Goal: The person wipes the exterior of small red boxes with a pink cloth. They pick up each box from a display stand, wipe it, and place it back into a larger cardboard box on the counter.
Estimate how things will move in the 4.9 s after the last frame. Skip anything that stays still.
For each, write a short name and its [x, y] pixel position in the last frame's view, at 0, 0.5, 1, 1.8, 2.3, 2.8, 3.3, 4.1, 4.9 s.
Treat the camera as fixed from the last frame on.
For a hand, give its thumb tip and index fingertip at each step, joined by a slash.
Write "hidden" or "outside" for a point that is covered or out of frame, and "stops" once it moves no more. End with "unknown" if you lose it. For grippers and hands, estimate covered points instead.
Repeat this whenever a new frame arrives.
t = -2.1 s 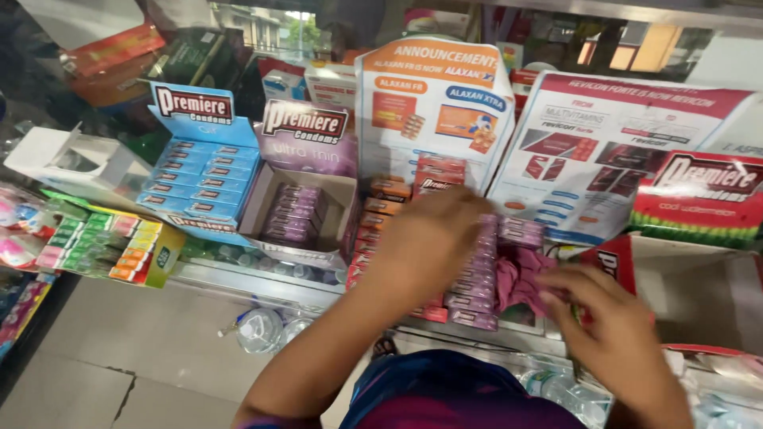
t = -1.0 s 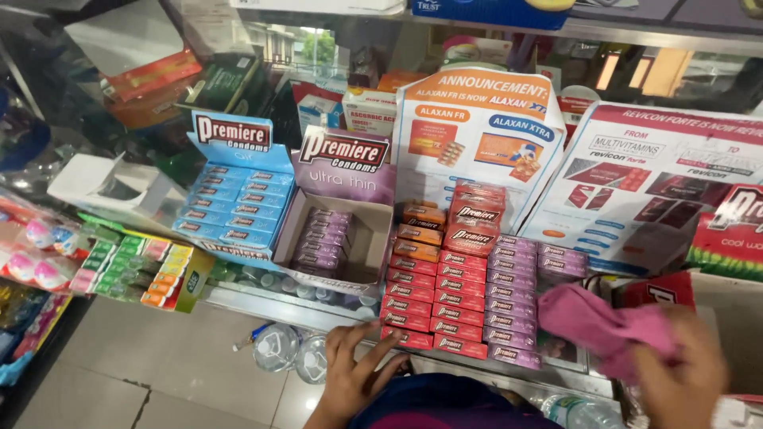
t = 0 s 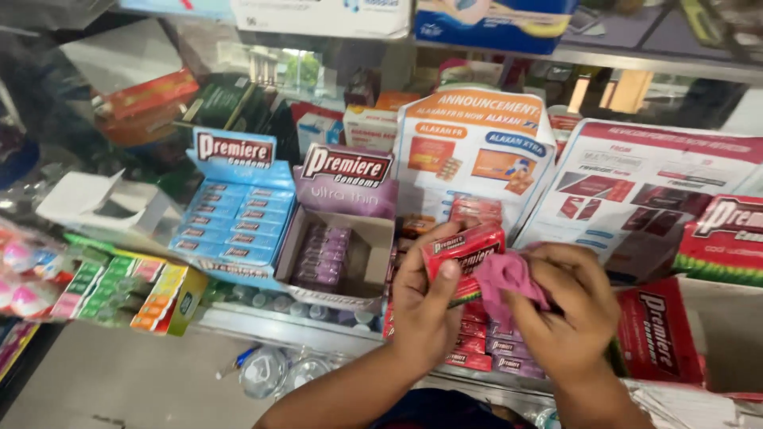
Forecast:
pink cloth: [507, 284] [541, 280] [553, 296] [571, 306] [541, 325] [538, 335] [541, 301] [525, 317] [572, 267]
small red Premiere condom box: [465, 262] [509, 256] [520, 274] [524, 287] [513, 274] [511, 287] [487, 275] [488, 259] [521, 284]
left hand: [448, 265]/[454, 227] [501, 292]/[506, 227] [528, 324]/[519, 236] [532, 356]/[535, 275] [514, 324]/[511, 244] [512, 330]/[493, 243] [495, 328]/[461, 233] [467, 305]/[469, 217] [504, 335]/[514, 238]
right hand: [515, 281]/[536, 262] [525, 280]/[546, 254] [535, 298]/[552, 271] [550, 302]/[569, 278] [538, 329]/[554, 298] [540, 343]/[548, 312] [530, 301]/[543, 280] [532, 296]/[547, 273] [551, 264]/[567, 250]

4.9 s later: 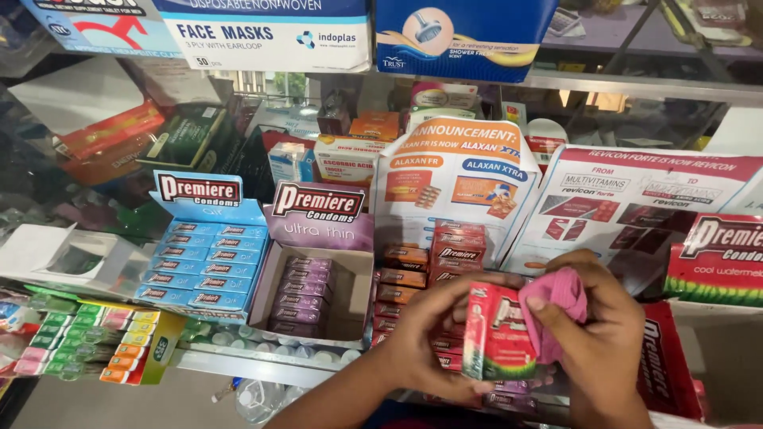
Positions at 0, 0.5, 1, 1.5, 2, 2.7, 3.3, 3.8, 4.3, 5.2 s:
pink cloth: [553, 307] [539, 295] [545, 287] [541, 307] [549, 309] [548, 335] [542, 347] [542, 350] [550, 341] [521, 357]
small red Premiere condom box: [500, 332] [497, 314] [503, 303] [504, 311] [513, 317] [516, 328] [509, 336] [505, 337] [506, 347] [487, 366]
left hand: [484, 390]/[491, 279] [489, 368]/[491, 261] [498, 358]/[498, 250] [503, 365]/[508, 256] [513, 373]/[518, 264] [525, 391]/[525, 278] [518, 401]/[512, 280] [516, 403]/[507, 281] [520, 413]/[513, 294] outside/[501, 346]
right hand: [533, 301]/[548, 286] [516, 294]/[530, 271] [524, 285]/[538, 261] [524, 294]/[540, 272] [533, 294]/[551, 275] [531, 324]/[545, 305] [526, 333]/[545, 313] [530, 339]/[544, 321] [539, 334]/[553, 315] [519, 318]/[517, 301]

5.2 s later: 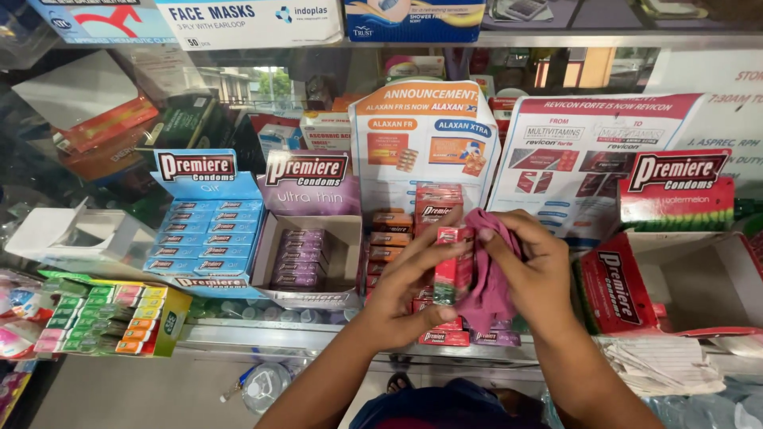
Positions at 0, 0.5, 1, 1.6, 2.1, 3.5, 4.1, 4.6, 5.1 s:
pink cloth: [489, 272] [486, 267] [486, 283] [502, 252] [476, 296] [543, 291] [747, 321] outside [755, 300]
small red Premiere condom box: [453, 266] [447, 261] [451, 241] [461, 277] [452, 251] [495, 253] [665, 270] [689, 242] [657, 264]
left hand: [459, 318]/[463, 248] [443, 314]/[441, 242] [440, 260]/[426, 206] [469, 320]/[452, 220] [469, 305]/[443, 208] [515, 312]/[475, 200] [666, 279]/[676, 225] [674, 245]/[690, 219] [648, 263]/[644, 249]
right hand: [485, 238]/[482, 224] [480, 236]/[480, 219] [493, 251]/[497, 235] [499, 259]/[496, 236] [482, 273]/[483, 255] [542, 277]/[549, 259] [709, 313]/[727, 274] [726, 254]/[718, 221] [689, 272]/[672, 253]

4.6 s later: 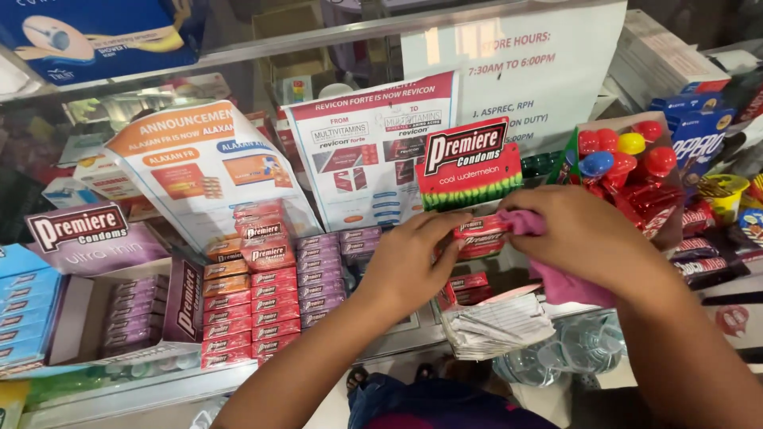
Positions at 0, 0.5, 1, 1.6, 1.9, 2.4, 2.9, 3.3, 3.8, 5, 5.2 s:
pink cloth: [554, 265] [552, 275] [569, 264] [530, 269] [536, 306] [445, 339] [347, 372] [325, 396] [277, 395] [230, 378] [233, 353]
small red Premiere condom box: [479, 236] [476, 254] [473, 262] [470, 272] stops
small red Premiere condom box: [274, 355] [274, 355] [274, 355] [274, 355] [274, 355] [274, 355] [274, 355] [264, 380] [231, 357] [224, 330] [214, 337]
left hand: [457, 245]/[466, 217] [458, 259]/[454, 245] [457, 266]/[458, 264] [465, 263]/[470, 253] [374, 267]/[377, 250] [232, 332]/[228, 318] [279, 397]/[279, 373] [261, 392]/[264, 380] [232, 373]/[217, 341] [226, 380]/[214, 307] [227, 376]/[204, 306]
right hand: [504, 244]/[501, 210] [500, 258]/[488, 241] [505, 260]/[505, 251] [513, 263]/[501, 245] [553, 312]/[515, 269] [448, 335]/[433, 295] [355, 358]/[341, 313] [327, 373]/[321, 336] [287, 378]/[277, 338] [239, 356]/[222, 331] [233, 330]/[224, 308]

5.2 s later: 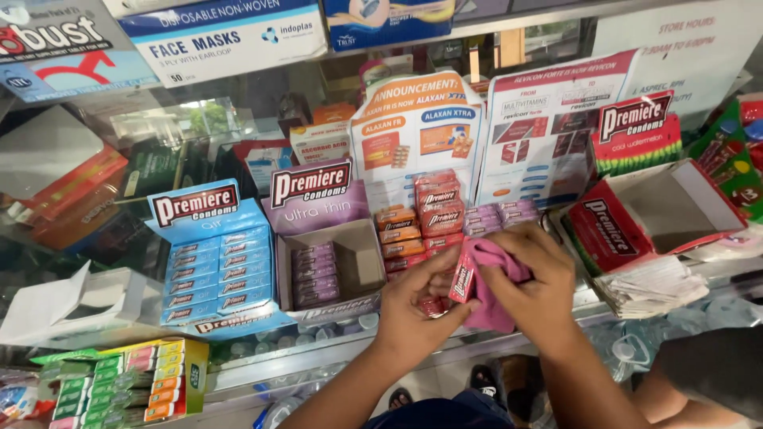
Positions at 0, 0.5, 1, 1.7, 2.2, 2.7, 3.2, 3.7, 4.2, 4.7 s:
pink cloth: [494, 281] [492, 262] [484, 272] [489, 267] [515, 246] [539, 226] [536, 250] [542, 255] [538, 236] [531, 236]
small red Premiere condom box: [463, 272] [462, 273] [454, 262] [463, 252] [487, 235] [491, 219] [495, 221] [495, 231] [520, 240] [508, 245]
left hand: [475, 307]/[453, 244] [463, 293]/[441, 232] [461, 296]/[434, 236] [457, 291]/[442, 247] [480, 269]/[452, 223] [482, 257]/[444, 210] [474, 243]/[449, 207] [500, 253]/[460, 207] [535, 283]/[489, 210] [524, 283]/[477, 215]
right hand: [485, 263]/[485, 240] [477, 240]/[492, 204] [467, 256]/[495, 206] [481, 253]/[496, 244] [505, 242]/[517, 222] [530, 216]/[544, 202] [523, 250]/[529, 234] [528, 246]/[532, 226] [529, 235]/[537, 221] [525, 238]/[525, 221]

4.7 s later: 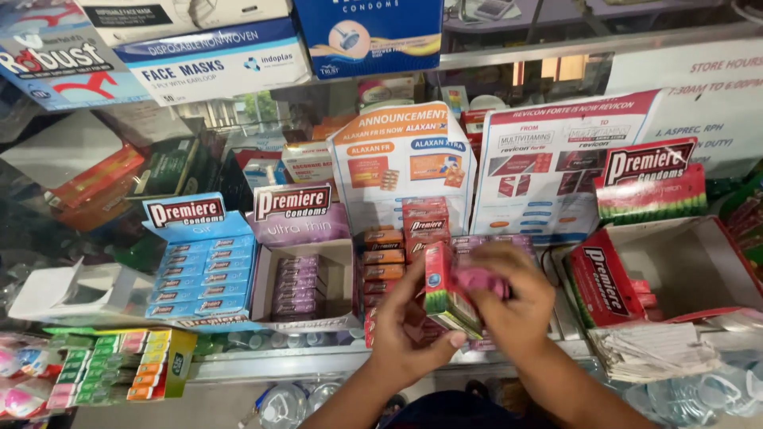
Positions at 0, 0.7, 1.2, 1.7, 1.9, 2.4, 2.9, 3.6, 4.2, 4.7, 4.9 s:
pink cloth: [479, 281] [486, 269] [493, 285] [494, 320] [491, 287] [477, 283] [471, 292] [468, 290] [492, 291] [540, 340] [580, 336]
small red Premiere condom box: [448, 290] [458, 298] [466, 304] [448, 300] [448, 314] [448, 312] [436, 316] [434, 310] [442, 299] [482, 305] [526, 288]
left hand: [459, 332]/[428, 252] [466, 345]/[435, 259] [475, 346]/[444, 259] [455, 344]/[440, 258] [458, 351]/[436, 266] [464, 351]/[421, 264] [445, 353]/[405, 262] [441, 344]/[438, 288] [442, 339]/[420, 281] [472, 339]/[461, 279] [510, 319]/[513, 267]
right hand: [474, 282]/[474, 265] [474, 269]/[481, 255] [475, 279]/[480, 265] [473, 311]/[472, 286] [476, 294]/[470, 271] [458, 294]/[457, 276] [455, 300]/[458, 284] [458, 271]/[460, 259] [487, 265]/[490, 258] [513, 296]/[507, 264] [558, 298]/[554, 263]

